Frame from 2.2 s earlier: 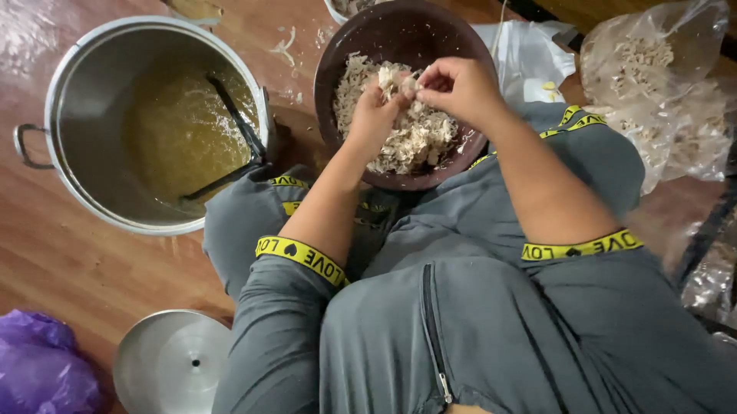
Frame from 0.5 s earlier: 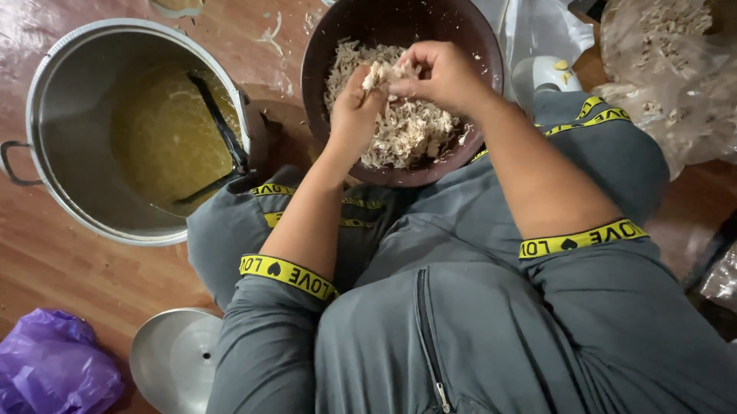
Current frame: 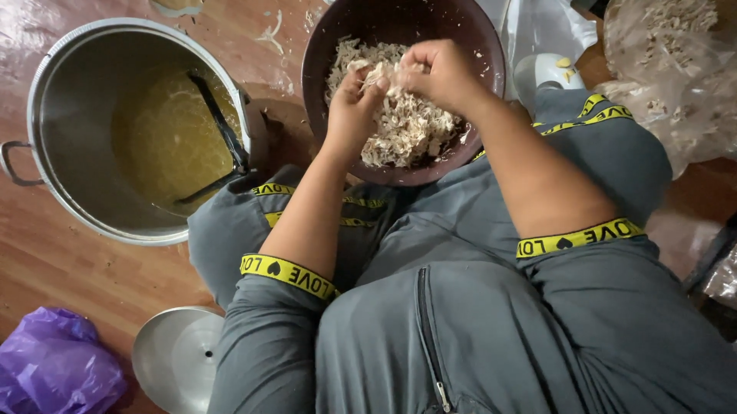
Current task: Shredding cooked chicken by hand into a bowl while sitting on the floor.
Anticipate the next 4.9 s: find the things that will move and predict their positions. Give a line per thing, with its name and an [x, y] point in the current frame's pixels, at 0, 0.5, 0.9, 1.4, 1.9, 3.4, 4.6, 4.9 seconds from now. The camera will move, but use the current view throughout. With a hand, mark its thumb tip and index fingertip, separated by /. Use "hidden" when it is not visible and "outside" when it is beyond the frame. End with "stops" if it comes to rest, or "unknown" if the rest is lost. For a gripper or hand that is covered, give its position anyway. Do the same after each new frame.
left hand: [381, 83]/[381, 73] [381, 84]/[385, 78] [386, 89]/[386, 83] [384, 90]/[380, 79] [371, 76]/[373, 71] [386, 90]/[378, 71] [363, 68]/[368, 64] [357, 71]/[362, 76]
right hand: [399, 81]/[403, 78] [403, 76]/[408, 71] [399, 81]/[404, 77] [403, 83]/[400, 72] [386, 78]/[388, 71] [394, 85]/[387, 74] [401, 88]/[394, 73] [405, 80]/[397, 67]

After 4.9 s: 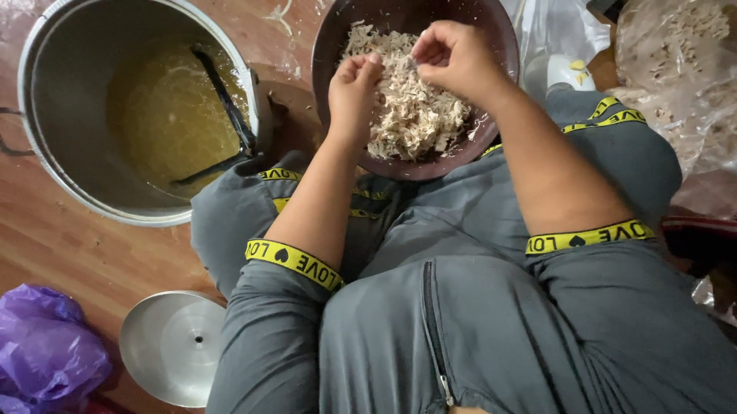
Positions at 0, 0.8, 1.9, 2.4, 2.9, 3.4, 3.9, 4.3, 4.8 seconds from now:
left hand: [374, 58]/[379, 65] [398, 71]/[398, 39] [403, 71]/[404, 60] [396, 70]/[399, 69] [405, 77]/[396, 61] [389, 78]/[399, 56] [398, 84]/[395, 61] [409, 84]/[385, 64] [413, 86]/[406, 66]
right hand: [423, 71]/[416, 57] [417, 91]/[424, 54] [421, 69]/[417, 59] [421, 73]/[418, 65] [411, 73]/[413, 65] [429, 53]/[420, 39] [412, 79]/[415, 70] stops

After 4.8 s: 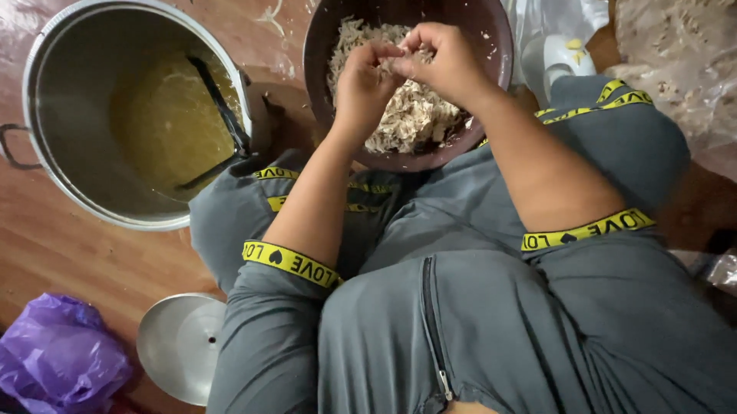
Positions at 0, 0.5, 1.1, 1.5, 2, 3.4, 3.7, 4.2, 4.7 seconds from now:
piece of cooked chicken: [397, 60] [397, 53] [394, 58] [400, 52] [387, 51] [394, 55] [391, 53] [383, 50] hidden
left hand: [402, 75]/[393, 56] [391, 65]/[379, 40] [394, 78]/[355, 21] [394, 72]/[364, 29] [387, 63]/[381, 50] [387, 71]/[384, 49] [387, 66]/[382, 54] [383, 63]/[370, 51] [372, 58]/[372, 52]
right hand: [395, 68]/[403, 57] [407, 57]/[404, 47] [414, 47]/[412, 46] [405, 65]/[408, 51] [404, 45]/[402, 47] [412, 67]/[406, 43] [409, 59]/[412, 49] [431, 30]/[425, 35] [449, 127]/[449, 117]

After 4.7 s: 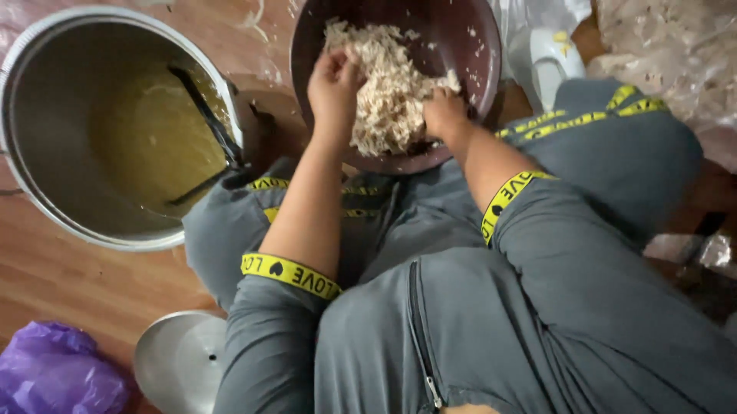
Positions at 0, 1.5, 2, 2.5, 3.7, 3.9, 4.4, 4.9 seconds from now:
piece of cooked chicken: [444, 84] [369, 65] [370, 42] [353, 56] [357, 53] [350, 55] [357, 56] [373, 59]
left hand: [355, 62]/[354, 56] [377, 83]/[364, 61] [358, 63]/[350, 54] [367, 67]/[350, 53] [350, 76]/[345, 56] [344, 70]/[345, 46] [355, 65]/[350, 42] [358, 65]/[359, 61]
right hand: [436, 125]/[435, 115] [391, 77]/[391, 57] [395, 43]/[392, 15] [383, 59]/[386, 55] [408, 32]/[406, 32] [391, 68]/[372, 41] [390, 54]/[384, 42] [405, 53]/[403, 39]

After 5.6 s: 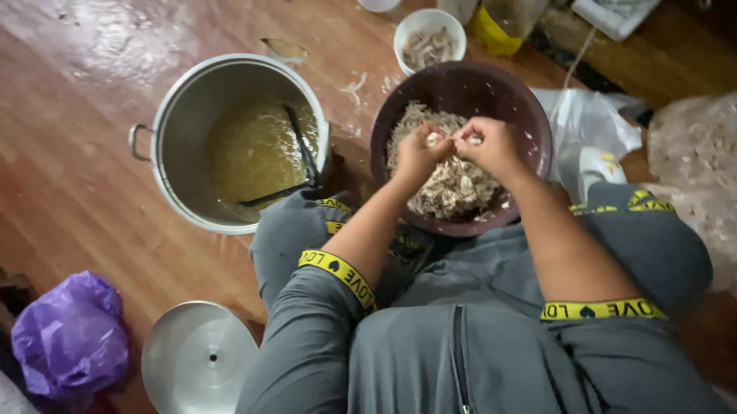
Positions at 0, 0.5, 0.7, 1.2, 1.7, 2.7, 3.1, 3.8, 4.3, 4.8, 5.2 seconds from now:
left hand: [452, 143]/[448, 139] [439, 141]/[442, 131] [450, 147]/[455, 141] [455, 154]/[461, 149] [456, 155]/[451, 144] [446, 164]/[453, 159] [443, 149]/[448, 152] [444, 153]/[444, 151] [438, 145]/[445, 147] [448, 161]/[446, 150] [446, 154]/[449, 148]
right hand: [456, 146]/[459, 139] [462, 144]/[461, 137] [462, 143]/[461, 136] [471, 135]/[469, 133] [462, 144]/[458, 125] [454, 159]/[461, 150] [466, 145]/[469, 137] [465, 145]/[454, 141] [459, 149]/[457, 140] [454, 157]/[459, 150] [457, 147]/[463, 139]

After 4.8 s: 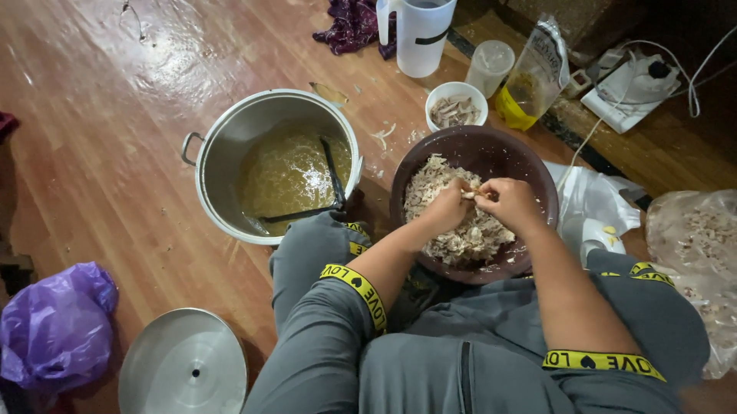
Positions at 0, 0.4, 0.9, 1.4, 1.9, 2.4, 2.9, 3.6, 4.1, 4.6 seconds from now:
piece of cooked chicken: [472, 194] [476, 186] [471, 186] [484, 188] [481, 185] [485, 175] [484, 178] [489, 182] [483, 186] [482, 182]
left hand: [472, 203]/[470, 194] [470, 197]/[473, 193] [471, 197]/[470, 190] [467, 196]/[471, 189] [466, 186]/[466, 184] [469, 183]/[471, 177] [473, 177]/[470, 176] [474, 183]/[477, 178] [480, 187]/[480, 187] [475, 182]/[477, 183]
right hand: [476, 202]/[482, 196] [480, 193]/[486, 188] [479, 195]/[481, 187] [500, 185]/[498, 182] [496, 185]/[495, 180] [490, 186]/[494, 183] [487, 191]/[494, 183] [513, 186]/[509, 180] [488, 197]/[491, 195] [491, 194]/[490, 186]

